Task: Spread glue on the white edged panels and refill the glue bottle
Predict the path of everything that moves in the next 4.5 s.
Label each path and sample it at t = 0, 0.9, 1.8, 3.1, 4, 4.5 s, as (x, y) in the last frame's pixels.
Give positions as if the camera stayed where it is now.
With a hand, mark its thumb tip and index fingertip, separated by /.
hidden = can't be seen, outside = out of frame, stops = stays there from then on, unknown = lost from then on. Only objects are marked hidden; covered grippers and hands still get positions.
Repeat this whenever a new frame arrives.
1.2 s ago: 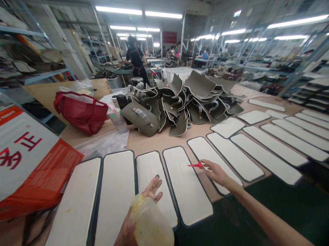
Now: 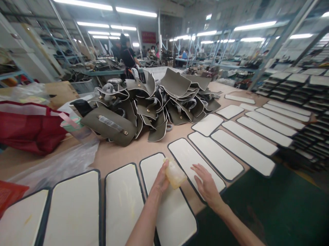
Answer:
translucent plastic glue bottle: (174, 174) (167, 174) (167, 173) (157, 169) (173, 190) (169, 185)
red nozzle cap: hidden (181, 173) hidden (181, 171) (192, 191) (183, 189)
white panel with dark edging: (169, 201) (169, 201) (169, 201) (168, 195) (189, 212) (176, 206)
left hand: (169, 160)/(174, 162) (158, 160)/(168, 162) (158, 160)/(168, 161) (145, 158)/(158, 159) (160, 172)/(173, 174) (159, 169)/(173, 170)
right hand: (197, 176)/(191, 167) (187, 173)/(184, 171) (180, 176)/(178, 177) (181, 172)/(178, 171) (200, 190)/(190, 187) (178, 187)/(186, 188)

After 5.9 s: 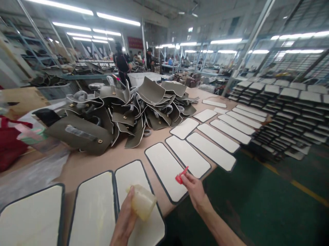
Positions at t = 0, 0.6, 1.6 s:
translucent plastic glue bottle: (142, 202) (165, 199) (180, 203)
red nozzle cap: (180, 178) (181, 176) (186, 174)
left hand: (137, 187)/(139, 188) (152, 183)/(163, 180) (172, 189)/(174, 184)
right hand: (181, 175)/(178, 175) (182, 176)/(178, 176) (195, 171)/(194, 158)

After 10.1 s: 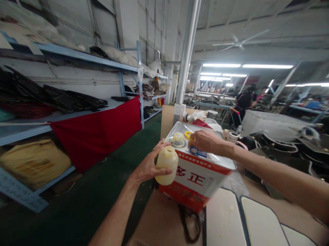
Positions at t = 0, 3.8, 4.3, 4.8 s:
translucent plastic glue bottle: (167, 166) outside outside outside
large red and white metal glue tin: (195, 167) hidden outside hidden
left hand: (174, 172)/(172, 146) outside outside outside
right hand: (193, 141)/(193, 142) outside outside unknown

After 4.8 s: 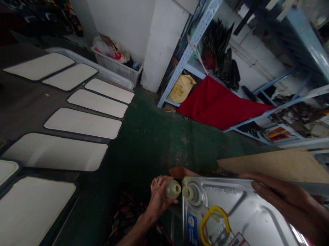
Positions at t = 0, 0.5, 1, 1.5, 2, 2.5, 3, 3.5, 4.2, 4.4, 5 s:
translucent plastic glue bottle: (173, 190) (170, 190) (169, 188) stops
large red and white metal glue tin: (238, 215) (226, 211) (220, 210) (219, 210) stops
left hand: (179, 203)/(173, 180) (177, 201)/(171, 180) (174, 200)/(169, 178) (174, 199)/(169, 178) (174, 199)/(169, 178) (174, 199)/(169, 179) (172, 200)/(168, 178) stops

